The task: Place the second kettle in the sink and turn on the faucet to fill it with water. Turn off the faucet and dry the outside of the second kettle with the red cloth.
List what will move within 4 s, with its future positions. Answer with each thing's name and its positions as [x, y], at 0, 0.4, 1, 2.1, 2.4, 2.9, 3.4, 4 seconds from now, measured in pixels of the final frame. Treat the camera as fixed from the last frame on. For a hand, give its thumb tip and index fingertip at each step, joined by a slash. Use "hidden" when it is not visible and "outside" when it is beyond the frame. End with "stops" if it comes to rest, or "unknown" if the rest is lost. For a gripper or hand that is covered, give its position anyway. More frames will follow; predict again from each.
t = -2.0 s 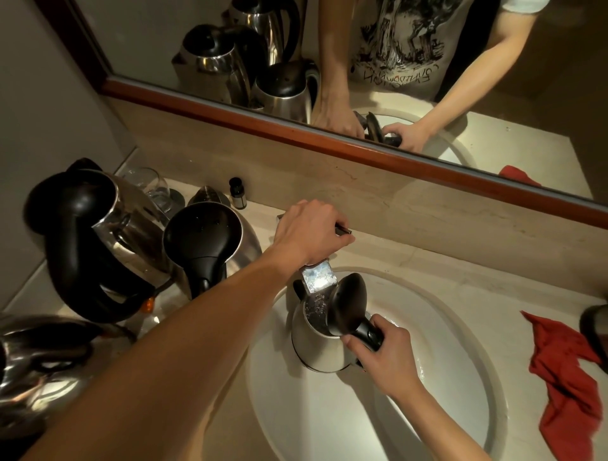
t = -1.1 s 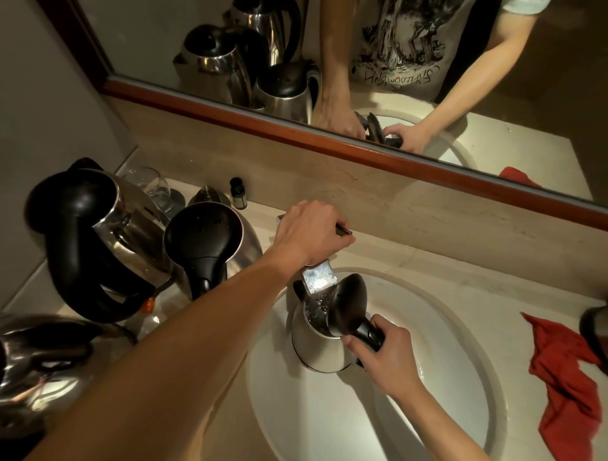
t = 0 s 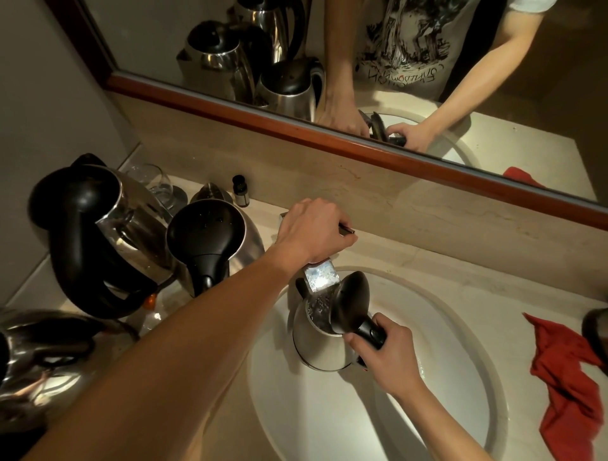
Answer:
steel kettle with black lid and handle: [332, 326] [333, 325] [353, 337] outside outside outside outside outside
red cloth: [568, 382] [568, 382] [568, 382] [568, 382] [582, 385] [554, 394] outside outside
chrome faucet handle: [344, 229] [341, 230] [321, 226] stops
left hand: [357, 227]/[350, 222] [352, 230]/[344, 233] [376, 296]/[376, 266] outside outside [585, 384]/outside outside outside
right hand: [348, 336]/[376, 345] [347, 334]/[373, 345] [357, 330]/[384, 343] outside outside outside outside outside

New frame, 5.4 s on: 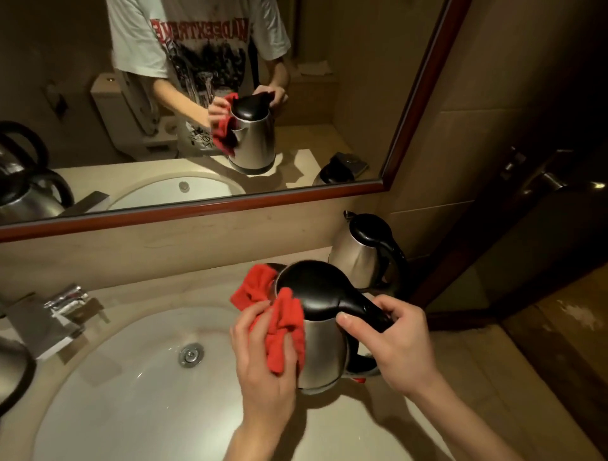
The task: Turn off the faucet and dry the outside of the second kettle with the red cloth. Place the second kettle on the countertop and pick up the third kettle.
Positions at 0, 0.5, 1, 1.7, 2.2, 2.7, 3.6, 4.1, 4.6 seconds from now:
steel kettle with black lid and handle: [321, 323] [325, 296] [320, 269] [305, 262] stops
steel kettle with black lid and handle: [11, 375] [11, 375] [11, 375] [11, 375] [11, 375] [11, 375] outside outside outside
red cloth: [275, 317] [292, 344] [291, 352] stops
left hand: [290, 325]/[285, 297] [300, 326]/[287, 305] [333, 299]/[292, 252] [314, 287]/[282, 249] [299, 293]/[264, 257] [172, 358]/[151, 327] outside outside outside
right hand: [342, 316]/[357, 325] [345, 288]/[361, 303] [337, 261]/[351, 276] [318, 259]/[332, 271] [309, 283]/[337, 258] [188, 363]/[215, 328] outside outside outside

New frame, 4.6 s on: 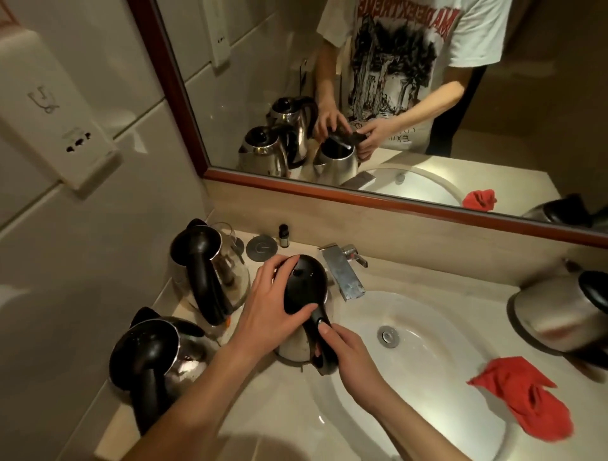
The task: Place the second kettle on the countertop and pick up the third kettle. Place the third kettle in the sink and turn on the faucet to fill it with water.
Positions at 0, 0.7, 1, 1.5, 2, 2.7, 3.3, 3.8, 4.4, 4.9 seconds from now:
steel kettle with black lid and handle: [302, 312] [372, 351] [364, 336] [357, 336] [364, 339] [355, 338] stops
left hand: [314, 303]/[296, 254] [387, 290]/[376, 267] [376, 268]/[365, 247] [369, 261]/[368, 258] [370, 261]/[369, 256] [373, 257]/[369, 254] stops
right hand: [319, 322]/[321, 350] [392, 364]/[420, 389] [383, 343]/[406, 364] [375, 337]/[389, 355] [382, 344]/[396, 353] [366, 339]/[385, 314] [369, 349]/[384, 316] [368, 346]/[384, 316] stops

